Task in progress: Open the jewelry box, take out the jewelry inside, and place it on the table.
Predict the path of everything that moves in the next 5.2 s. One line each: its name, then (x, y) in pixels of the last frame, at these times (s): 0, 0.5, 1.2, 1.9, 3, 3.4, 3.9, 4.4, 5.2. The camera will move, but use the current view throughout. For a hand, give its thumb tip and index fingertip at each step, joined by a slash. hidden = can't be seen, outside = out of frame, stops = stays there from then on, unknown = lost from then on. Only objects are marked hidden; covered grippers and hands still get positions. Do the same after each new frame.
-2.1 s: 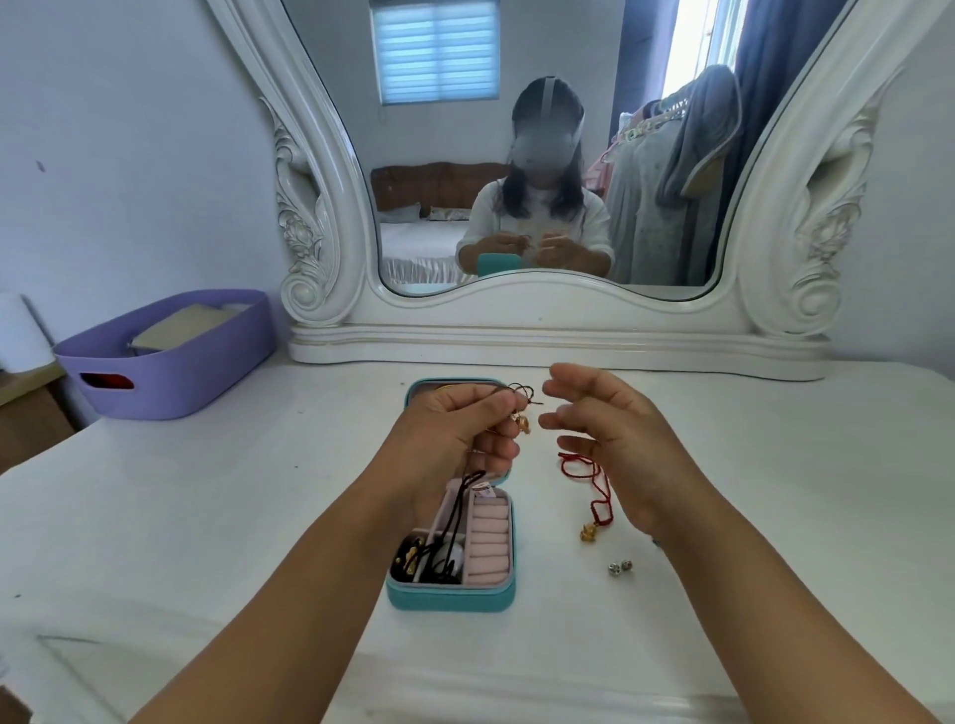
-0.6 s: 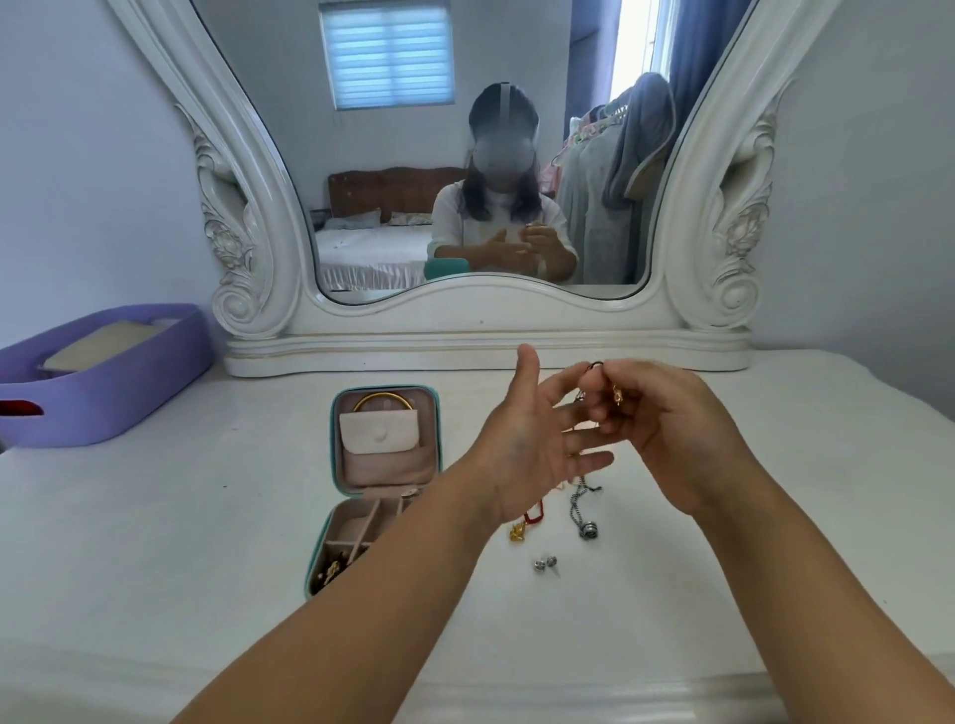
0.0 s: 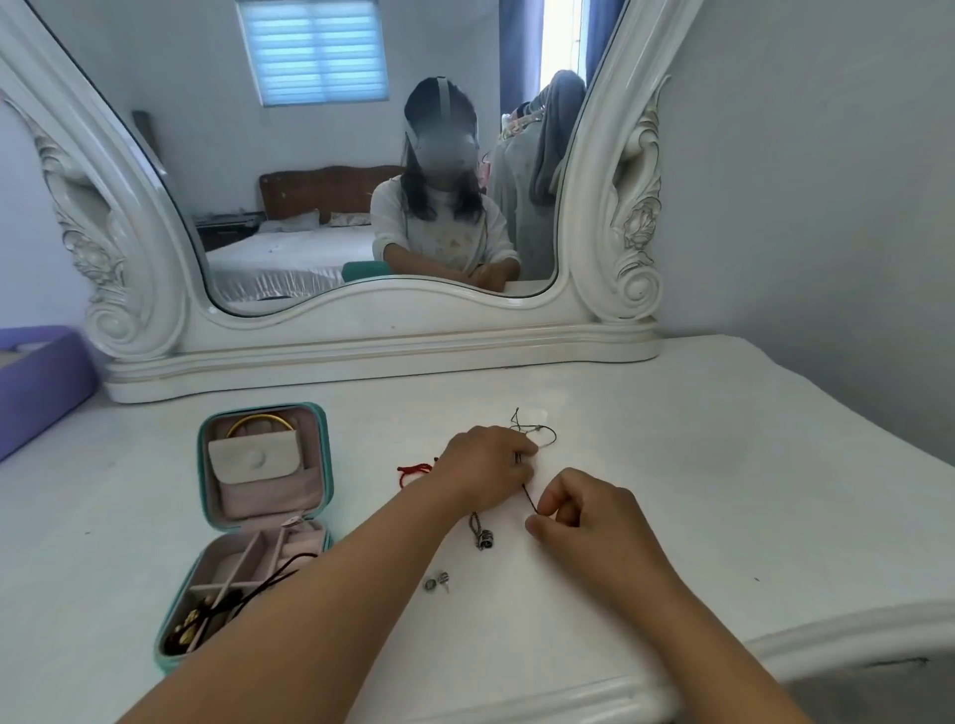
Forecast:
thin cord necklace with gold pendant: (528, 485) (514, 481) (469, 495) stops
black bead bracelet: (189, 625) (189, 625) (189, 625) (178, 639) (366, 555) (469, 628) (495, 605) (480, 603) (480, 603)
black cord necklace with white pendant: (254, 591) (254, 591) (254, 591) (229, 566) (245, 601) (250, 613) (250, 613) (250, 613) (236, 608)
left hand: (528, 461)/(536, 447) (423, 393)/(440, 387) (202, 569)/(215, 578) (206, 589)/(198, 600) (367, 524)/(367, 505) (466, 595)/(469, 580) (463, 563)/(473, 553) (196, 540)/(202, 543) (178, 595)/(195, 596)
right hand: (529, 517)/(541, 515) (542, 504)/(532, 515) (266, 588)/(226, 571) (262, 501)/(228, 500) (393, 523)/(387, 510) (482, 598)/(481, 601) (526, 560)/(520, 552) (326, 579)/(319, 582) (247, 567)/(225, 576)

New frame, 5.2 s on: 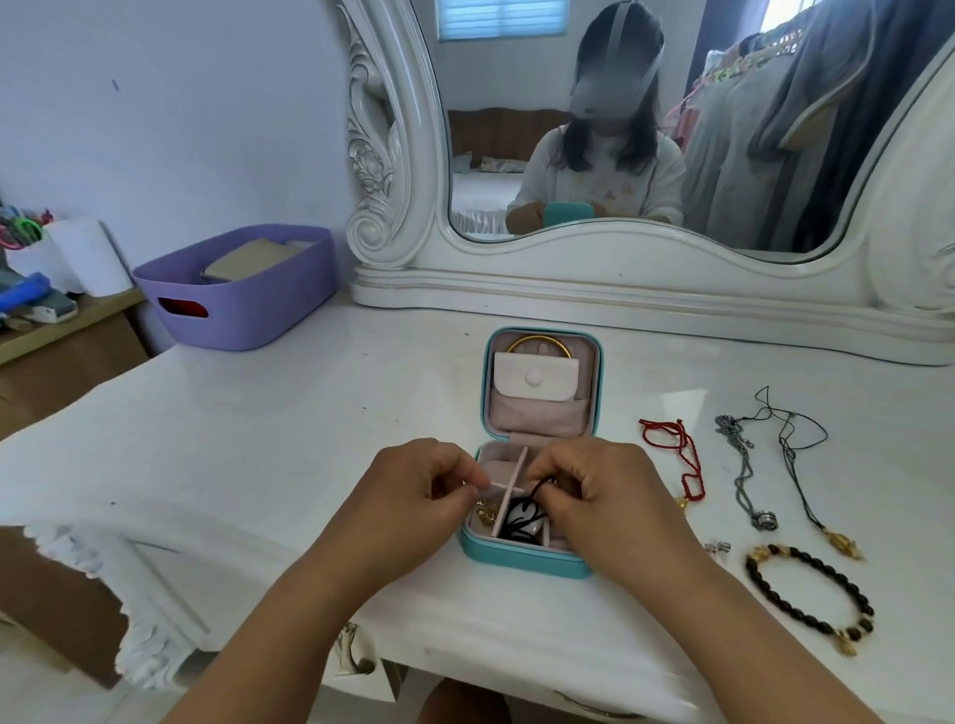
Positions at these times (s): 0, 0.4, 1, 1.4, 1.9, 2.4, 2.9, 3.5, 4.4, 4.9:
black cord necklace with white pendant: (524, 512) (517, 518) (528, 512) (546, 462) (708, 356) (767, 411) (703, 451) (666, 432) (652, 437) (712, 422)
left hand: (475, 484)/(498, 491) (476, 486)/(501, 489) (487, 487)/(501, 491) (511, 444)/(537, 413) (595, 393)/(619, 411) (620, 406)/(627, 439) (656, 453)/(641, 487) (654, 493)/(682, 482) (649, 495)/(646, 467) (654, 499)/(631, 464)
right hand: (535, 478)/(517, 480) (518, 510)/(509, 504) (548, 502)/(516, 482) (564, 399)/(551, 396) (811, 263)/(836, 255) (833, 342)/(848, 329) (664, 471)/(650, 449) (648, 392)/(633, 395) (638, 391)/(611, 363) (729, 373)/(705, 360)

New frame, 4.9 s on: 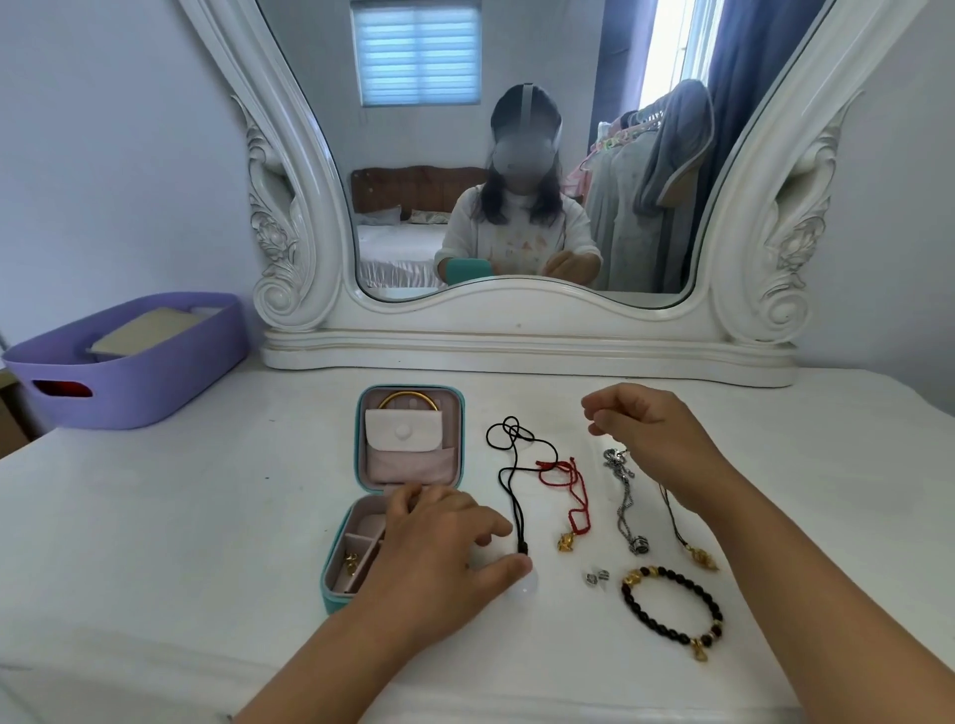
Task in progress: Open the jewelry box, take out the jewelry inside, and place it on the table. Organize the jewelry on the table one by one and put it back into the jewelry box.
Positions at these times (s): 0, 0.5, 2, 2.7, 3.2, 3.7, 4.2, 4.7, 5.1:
thin cord necklace with gold pendant: (673, 518) (673, 518) (673, 518) (673, 518) (683, 483) (670, 465) (598, 468) (527, 520) (527, 520)
left hand: (534, 539)/(519, 507) (553, 531)/(544, 498) (586, 515)/(611, 494) (593, 515)/(625, 496) (610, 500)/(654, 493) (547, 532)/(554, 511) (541, 542)/(549, 479) (536, 525)/(533, 503) (470, 486)/(482, 477)
right hand: (597, 414)/(578, 404) (651, 422)/(631, 416) (712, 455)/(696, 444) (699, 469)/(680, 459) (682, 523)/(685, 524) (686, 483)/(685, 494) (515, 514)/(512, 524) (548, 487)/(519, 475) (520, 461)/(500, 456)

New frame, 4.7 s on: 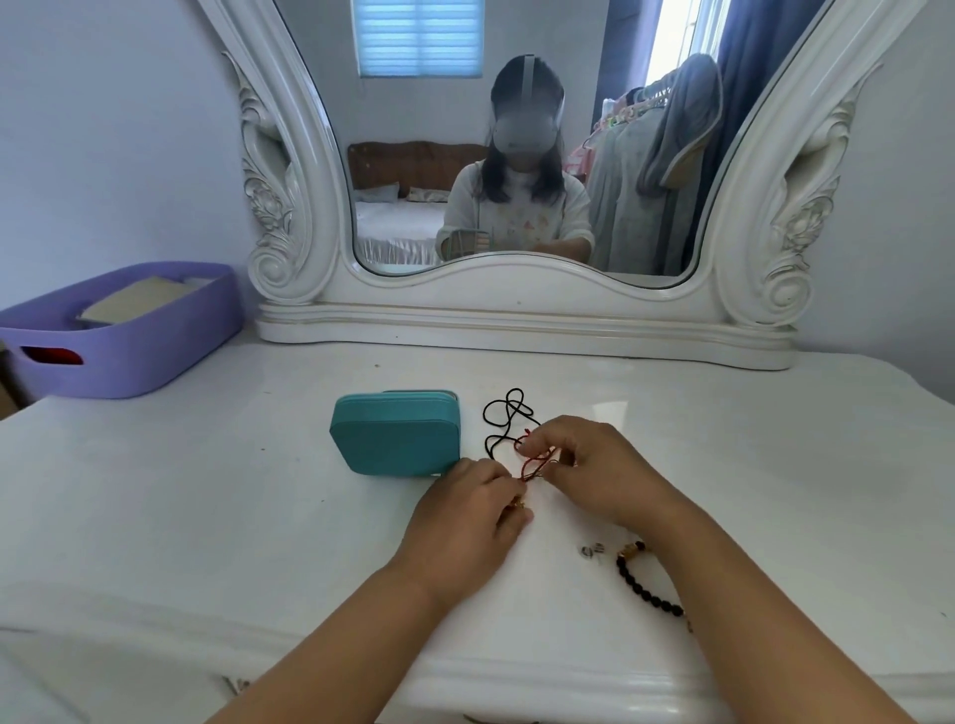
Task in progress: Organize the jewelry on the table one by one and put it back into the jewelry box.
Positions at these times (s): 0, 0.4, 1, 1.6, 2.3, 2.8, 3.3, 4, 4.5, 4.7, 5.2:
teal jewelry box: (397, 433) (397, 433) (401, 435) (400, 473) (393, 468) stops
black cord necklace with white pendant: (506, 427) (506, 427) (506, 427) (506, 427) (485, 472) (428, 378) (393, 464) (402, 484) (388, 476) (379, 491) (377, 490)
left hand: (533, 499)/(529, 478) (468, 457)/(480, 449) (352, 437)/(379, 418) (345, 502)/(373, 423) (361, 495)/(397, 445) (419, 471)/(395, 395) (356, 431)/(360, 430) (392, 471)/(385, 452) (393, 496)/(406, 492) (375, 498)/(377, 495) (393, 501)/(390, 471)
right hand: (545, 462)/(516, 450) (517, 436)/(498, 430) (461, 421)/(432, 428) (464, 508)/(430, 485) (467, 504)/(469, 508) (368, 266)/(360, 258) (374, 428)/(369, 427) (424, 469)/(421, 439) (412, 449)/(413, 458) (386, 460)/(369, 463) (398, 496)/(370, 491)

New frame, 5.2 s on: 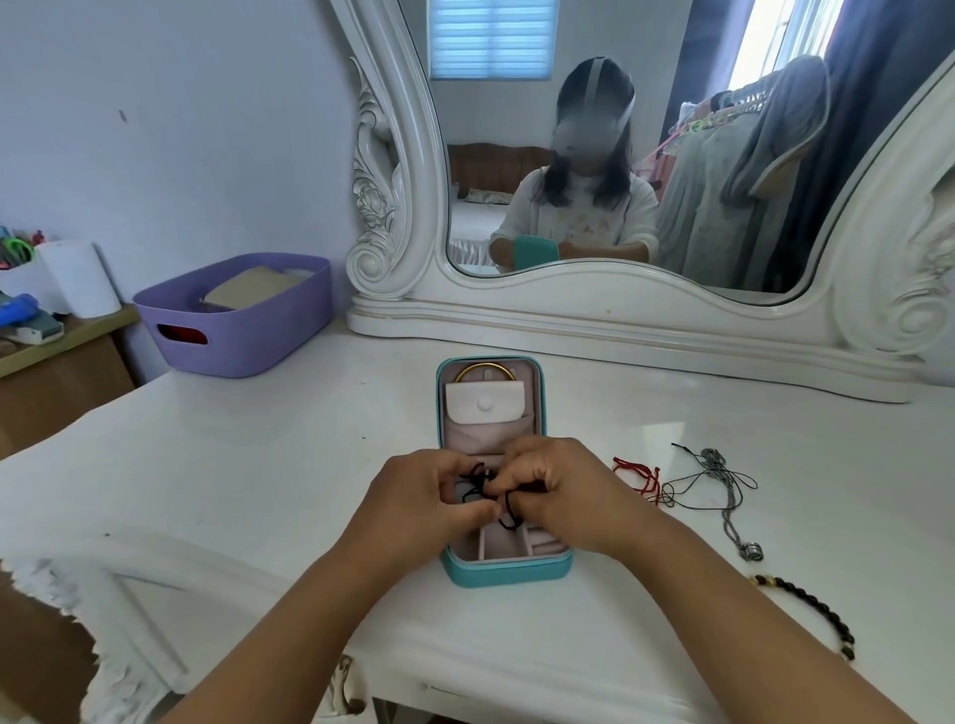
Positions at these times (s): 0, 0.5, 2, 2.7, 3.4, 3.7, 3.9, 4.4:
black cord necklace with white pendant: (491, 491) (497, 489) (443, 499) (465, 479) (471, 485) stops
red cord with gold charm: (639, 478) (639, 478) (639, 478) (639, 478) (639, 478) (639, 478) (625, 524) (623, 433)
left hand: (503, 503)/(501, 473) (481, 499)/(499, 508) (426, 524)/(431, 487) (478, 498)/(479, 502) (472, 471)/(482, 452) (474, 482)/(490, 464) (474, 481)/(490, 465) (511, 501)/(506, 477)
right hand: (504, 499)/(477, 490) (496, 513)/(489, 482) (468, 486)/(455, 468) (466, 496)/(461, 486) (511, 445)/(502, 443) (620, 521)/(611, 505) (608, 554)/(600, 537) (643, 354)/(635, 368)

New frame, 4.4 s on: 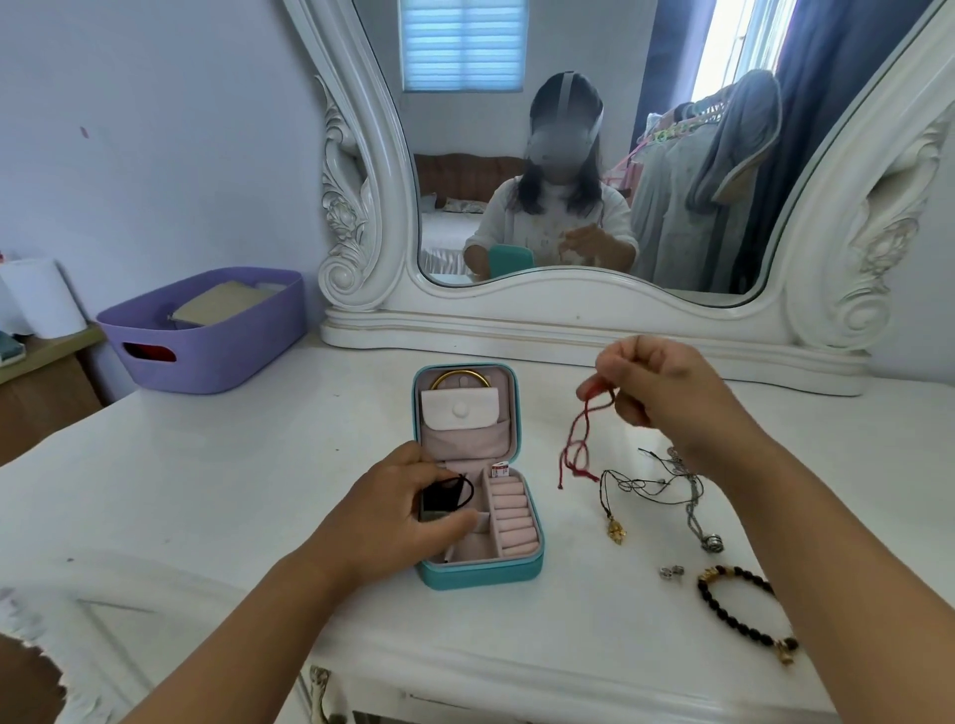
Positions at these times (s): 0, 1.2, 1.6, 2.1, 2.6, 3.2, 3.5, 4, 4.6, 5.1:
thin cord necklace with gold pendant: (633, 490) (633, 490) (633, 490) (633, 490) (599, 509) (539, 442) (501, 428) (482, 428) (495, 468) (485, 506)
red cord with gold charm: (583, 434) (463, 485) (469, 498) (477, 495) (483, 494) (474, 492) stops
left hand: (480, 506)/(477, 482) (469, 494)/(459, 483) (464, 491)/(485, 481) (480, 487)/(486, 491) (480, 485)/(489, 490) (468, 486)/(483, 472) (501, 480)/(500, 441) (505, 492)/(510, 467) (493, 506)/(489, 520) (437, 521)/(462, 510)
right hand: (602, 358)/(595, 371) (468, 460)/(474, 460) (471, 495)/(471, 490) (553, 461)/(545, 458) (607, 527)/(616, 526) (517, 371)/(527, 376) (484, 355)/(488, 361) (491, 354)/(494, 364) (490, 416)/(492, 421) (469, 536)/(468, 535)

